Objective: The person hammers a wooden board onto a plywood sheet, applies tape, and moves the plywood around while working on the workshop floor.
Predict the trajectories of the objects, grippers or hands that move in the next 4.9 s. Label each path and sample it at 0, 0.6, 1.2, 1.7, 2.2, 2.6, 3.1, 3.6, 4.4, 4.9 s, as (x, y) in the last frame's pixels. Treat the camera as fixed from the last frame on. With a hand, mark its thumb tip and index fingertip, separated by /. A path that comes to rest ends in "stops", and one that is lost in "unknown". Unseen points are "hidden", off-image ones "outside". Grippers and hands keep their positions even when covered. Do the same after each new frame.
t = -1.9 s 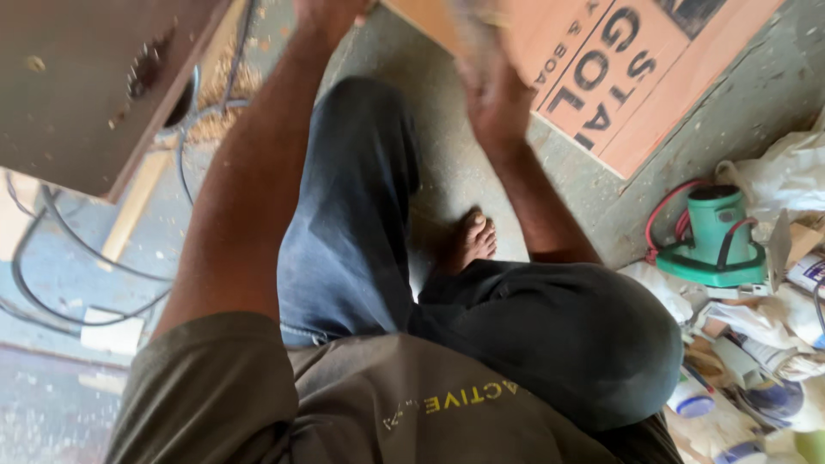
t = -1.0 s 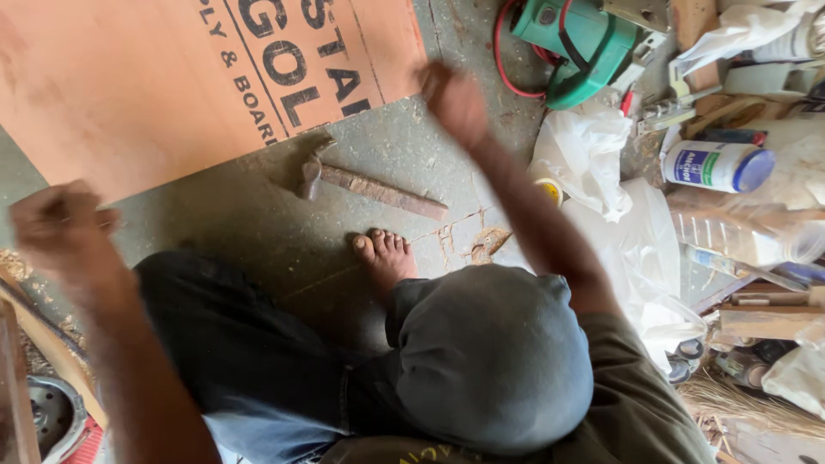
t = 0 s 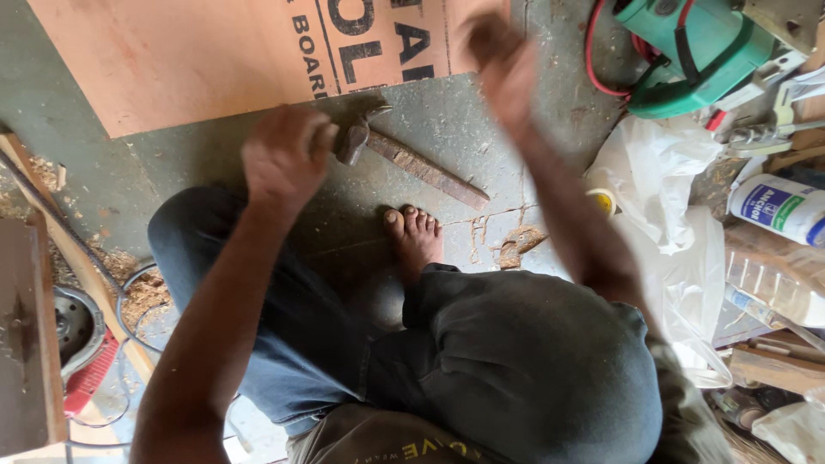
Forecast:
claw hammer with wooden handle: (410, 160) (410, 160) (410, 160) (406, 156) (395, 171) (412, 142) (386, 121) (389, 115) (381, 94) (385, 88)
left hand: (332, 125)/(324, 122) (387, 170)/(386, 165) (317, 82)/(319, 84) unknown
right hand: (529, 17)/(476, 14) (396, 157)/(389, 153) (400, 152)/(394, 144) (440, 176)/(444, 142) (415, 203)/(423, 183) (426, 169)/(443, 141) (412, 138)/(421, 100) (412, 133)/(427, 91) (414, 115)/(425, 74) (413, 108)/(427, 68)

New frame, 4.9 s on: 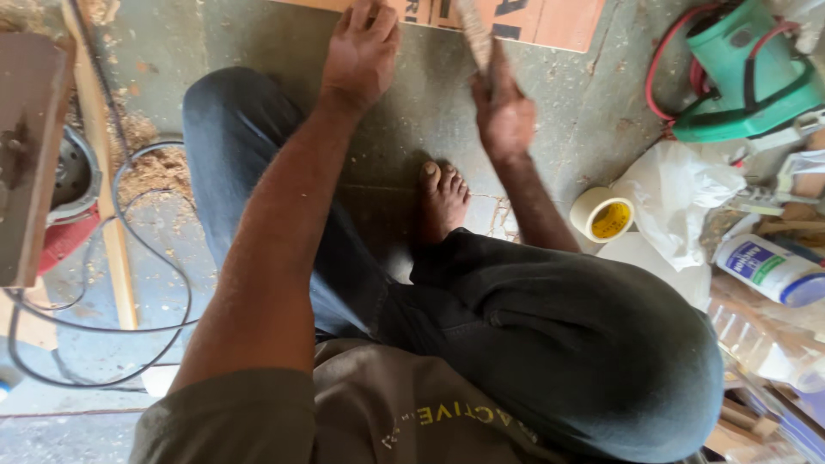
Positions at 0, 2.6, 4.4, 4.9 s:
claw hammer with wooden handle: (476, 35) (503, 50) (563, 54) (563, 54)
right hand: (475, 77)/(502, 41) (491, 61)/(515, 32) unknown

